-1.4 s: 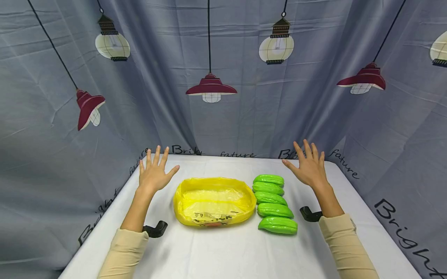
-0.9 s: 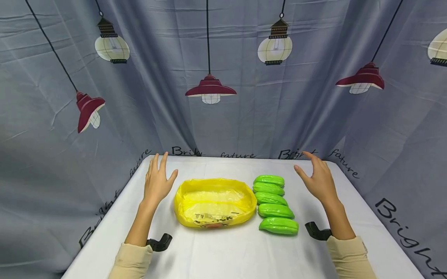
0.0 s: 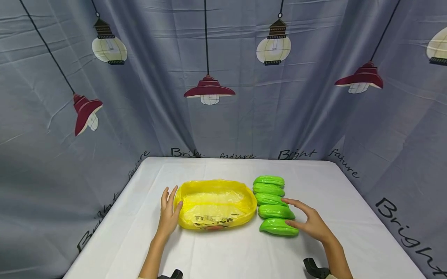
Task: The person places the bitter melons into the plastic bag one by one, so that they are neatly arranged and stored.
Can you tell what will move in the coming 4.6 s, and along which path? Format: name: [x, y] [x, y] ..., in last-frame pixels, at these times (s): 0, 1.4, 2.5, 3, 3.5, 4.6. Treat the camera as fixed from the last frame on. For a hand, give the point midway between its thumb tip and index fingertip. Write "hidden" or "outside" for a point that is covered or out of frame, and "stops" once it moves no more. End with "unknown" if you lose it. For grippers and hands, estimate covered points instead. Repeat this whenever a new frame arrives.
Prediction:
green bitter melon: [279, 226] [279, 226] [282, 235] [282, 236] [282, 236] [278, 225]
right hand: [289, 212] [283, 227] [283, 233] [283, 235] [283, 236] [284, 223]

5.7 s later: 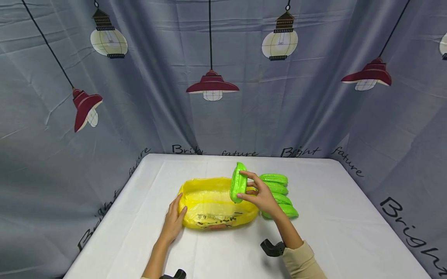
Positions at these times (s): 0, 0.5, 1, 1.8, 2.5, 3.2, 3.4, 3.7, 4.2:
green bitter melon: [238, 183] [214, 186] [205, 197] [196, 205] [191, 205] stops
right hand: [243, 185] [218, 187] [207, 196] [196, 204] [191, 203] [190, 202] [191, 202] [192, 200] [209, 187]

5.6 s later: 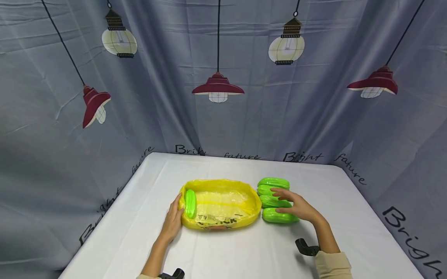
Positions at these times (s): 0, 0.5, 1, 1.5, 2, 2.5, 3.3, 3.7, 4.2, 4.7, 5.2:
green bitter melon: [280, 215] [280, 215] [280, 217] [280, 223] [280, 224] [279, 224] [280, 228] [280, 230] [268, 207] [250, 188] [224, 192]
right hand: [278, 201] [279, 208] [279, 214] [280, 220] [279, 222] [279, 222] [282, 224] [282, 224] [273, 203] [256, 184] [228, 190]

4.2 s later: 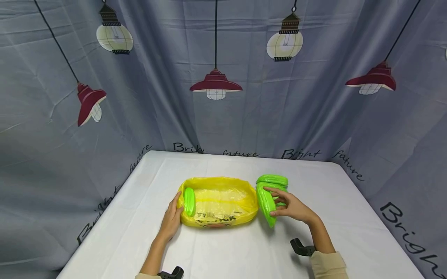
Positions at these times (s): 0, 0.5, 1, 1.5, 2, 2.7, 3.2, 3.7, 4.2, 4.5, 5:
green bitter melon: [267, 205] [249, 186] [223, 190] [207, 199] [204, 203] stops
right hand: [272, 201] [254, 182] [227, 188] [210, 195] [205, 199] [203, 201] [203, 201] [204, 200] [219, 192] [241, 182] [271, 186]

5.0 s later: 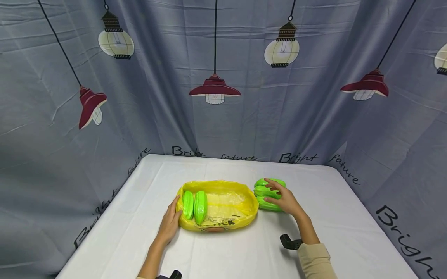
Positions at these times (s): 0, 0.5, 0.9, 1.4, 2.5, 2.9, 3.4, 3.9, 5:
green bitter melon: [272, 204] [272, 204] [272, 204] [273, 206] [270, 212] [271, 212] [271, 211] [269, 203] [225, 188]
right hand: [269, 189] [271, 196] [272, 199] [273, 206] [275, 209] [276, 209] [275, 208] [275, 202] [229, 187]

